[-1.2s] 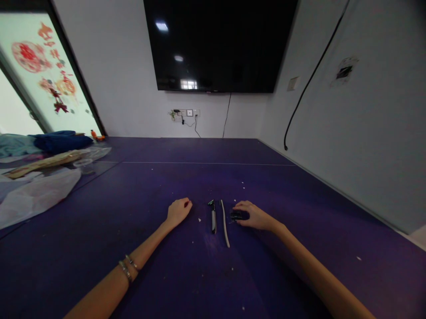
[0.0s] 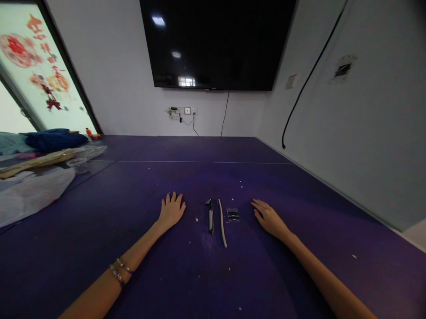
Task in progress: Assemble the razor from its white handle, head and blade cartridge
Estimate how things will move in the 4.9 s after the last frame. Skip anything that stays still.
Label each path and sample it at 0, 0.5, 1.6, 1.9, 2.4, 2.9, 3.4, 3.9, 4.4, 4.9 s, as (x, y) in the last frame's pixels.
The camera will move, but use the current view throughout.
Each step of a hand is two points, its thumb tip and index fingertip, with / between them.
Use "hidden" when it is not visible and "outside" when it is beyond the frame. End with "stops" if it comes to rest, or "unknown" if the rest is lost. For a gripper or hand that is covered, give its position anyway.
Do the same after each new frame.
black and silver razor handle: (211, 218) (211, 218) (210, 217) (198, 203) (189, 199) (189, 200) (189, 196) (207, 194) (208, 197) (210, 199)
small black razor head: (208, 202) (208, 202) (210, 200) (200, 191) (195, 192) (194, 195) hidden hidden hidden hidden
left hand: (184, 203)/(181, 196) (184, 203)/(181, 195) (213, 209)/(210, 213) (201, 193)/(202, 200) (190, 190)/(193, 201) (193, 190)/(190, 201) (192, 187)/(195, 196) (209, 188)/(211, 189) (212, 194)/(210, 192) (215, 197)/(210, 194)
right hand: (255, 210)/(249, 203) (255, 210)/(249, 203) (255, 210)/(250, 203) (255, 210)/(250, 203) (255, 210)/(250, 203) (254, 210)/(250, 203) (255, 210)/(250, 203) (255, 210)/(249, 203) (258, 206)/(252, 201) (220, 224)/(226, 229)

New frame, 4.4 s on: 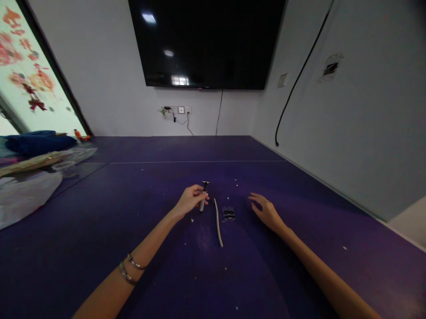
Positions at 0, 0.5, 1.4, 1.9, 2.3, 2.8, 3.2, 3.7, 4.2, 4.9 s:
white long-handled brush: (218, 222) (218, 221) (236, 188) (233, 195) (234, 193) (232, 197) (230, 197) (234, 194) (234, 198) (234, 198)
left hand: (207, 194)/(205, 192) (210, 197)/(205, 194) (211, 199)/(205, 197) (215, 204)/(210, 202) (216, 205)/(210, 203) stops
right hand: (253, 204)/(247, 199) (216, 223)/(222, 229) (245, 191)/(238, 188) (242, 196)/(236, 193) (242, 196)/(237, 193) stops

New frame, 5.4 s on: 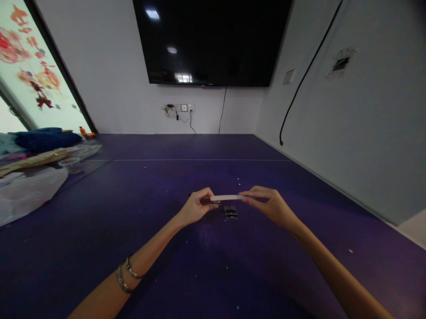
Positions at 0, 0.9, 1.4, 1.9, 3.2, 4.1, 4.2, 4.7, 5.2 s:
black and silver razor handle: (212, 202) (213, 203) (213, 201) (213, 202) (212, 192) (214, 194) (213, 193) (214, 194) (218, 198)
white long-handled brush: (234, 197) (236, 196) (240, 196) (243, 191) (238, 208) (232, 210) stops
left hand: (220, 207)/(215, 204) (219, 207)/(214, 204) (219, 206)/(215, 202) (220, 207)/(213, 202) (213, 192)/(217, 195) (217, 196)/(218, 197) (217, 196)/(218, 197) (220, 198)/(219, 199) (223, 202)/(222, 203)
right hand: (245, 199)/(238, 195) (246, 198)/(240, 195) (249, 199)/(244, 197) (251, 195)/(247, 192) (238, 220)/(236, 203) (233, 218)/(232, 202) stops

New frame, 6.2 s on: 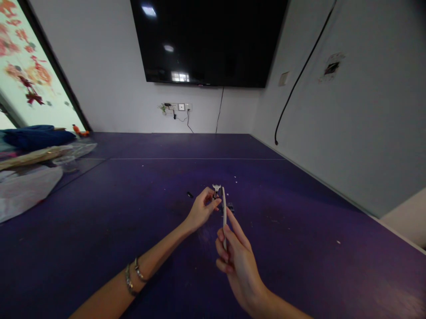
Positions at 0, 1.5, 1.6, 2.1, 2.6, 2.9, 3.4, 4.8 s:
black and silver razor handle: (215, 195) (214, 199) (214, 200) (216, 208) (218, 209) (214, 202) stops
white long-handled brush: (225, 216) (240, 196) (241, 196) (241, 196) (239, 198) (244, 195) (238, 200) (244, 196)
left hand: (221, 199)/(217, 200) (219, 200)/(218, 204) (218, 199)/(219, 204) (218, 200)/(225, 205) (219, 201)/(226, 206) (217, 197)/(219, 203) (218, 201)/(218, 206) (218, 201)/(217, 206)
right hand: (225, 226)/(226, 210) (242, 192)/(251, 209) (244, 191)/(251, 208) (244, 192)/(251, 207) (243, 193)/(249, 207) (246, 190)/(252, 205) (244, 191)/(256, 207) (248, 189)/(260, 206)

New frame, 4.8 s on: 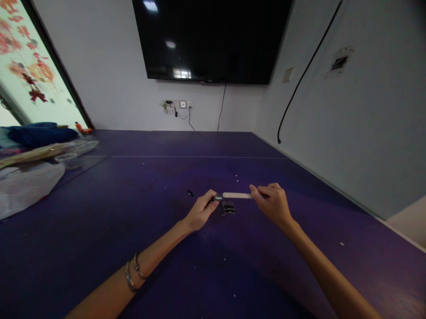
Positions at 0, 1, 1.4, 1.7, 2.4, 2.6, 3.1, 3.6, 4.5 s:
black and silver razor handle: (214, 200) (211, 191) (211, 191) (212, 192) (209, 191) (211, 192) (211, 193) (210, 204) (208, 208)
white long-handled brush: (246, 196) (224, 197) (223, 205) (221, 209) (217, 213) (222, 203) (222, 204) (228, 191) (227, 194)
left hand: (219, 200)/(218, 206) (217, 193)/(217, 195) (216, 194)/(216, 196) (217, 196)/(217, 198) (216, 192)/(215, 196) (217, 194)/(216, 196) (218, 195)/(218, 197) (215, 193)/(214, 194) (214, 206)/(213, 205)
right hand: (250, 188)/(262, 206) (226, 203)/(223, 210) (223, 215)/(219, 224) (221, 217)/(217, 227) (219, 221)/(214, 231) (222, 216)/(217, 225) (222, 215)/(218, 225) (228, 195)/(223, 200) (227, 192)/(237, 203)

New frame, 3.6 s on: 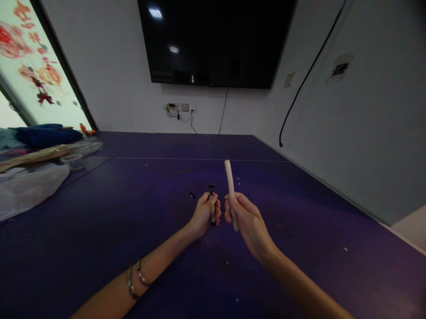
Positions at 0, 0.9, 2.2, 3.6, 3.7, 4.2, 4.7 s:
black and silver razor handle: (212, 206) (211, 211) (214, 212) (220, 201) (216, 201) (215, 198) (214, 197)
white long-handled brush: (232, 194) (230, 197) (232, 197) (243, 187) (247, 186) (234, 193) (237, 196)
left hand: (218, 195)/(217, 197) (217, 208)/(215, 208) (219, 211)/(217, 212) (227, 203)/(228, 201) (224, 202)/(227, 198) (221, 199)/(227, 192) (220, 199)/(228, 194)
right hand: (232, 198)/(226, 202) (229, 195)/(240, 207) (231, 195)/(239, 204) (245, 186)/(253, 199) (249, 184)/(257, 197) (237, 191)/(244, 199) (238, 194)/(246, 201)

